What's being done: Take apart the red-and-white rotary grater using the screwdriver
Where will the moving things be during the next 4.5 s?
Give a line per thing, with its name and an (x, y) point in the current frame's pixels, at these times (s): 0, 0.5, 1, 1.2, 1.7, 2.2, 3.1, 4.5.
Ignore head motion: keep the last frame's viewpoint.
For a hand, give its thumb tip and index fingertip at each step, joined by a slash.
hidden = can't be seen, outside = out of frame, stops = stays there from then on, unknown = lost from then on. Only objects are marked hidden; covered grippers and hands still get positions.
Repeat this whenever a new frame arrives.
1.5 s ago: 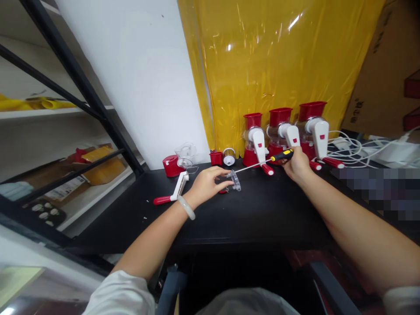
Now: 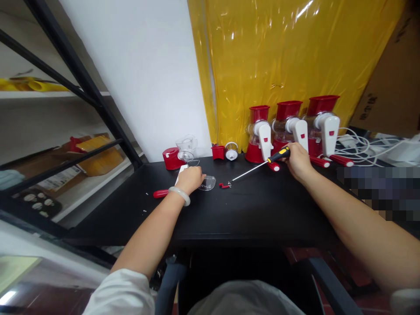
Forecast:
black-and-yellow screwdriver: hidden hidden hidden (266, 160) (266, 162) (267, 162) (263, 158) (271, 187)
small clear plastic cover: (208, 183) hidden hidden hidden (211, 181) (208, 177) (206, 170) (194, 169)
left hand: (205, 175)/(200, 177) (234, 184)/(231, 182) (229, 183)/(229, 183) (224, 180)/(223, 174) (216, 183)/(216, 177) (211, 176)/(211, 171) (209, 175)/(207, 169) (228, 189)/(229, 171)

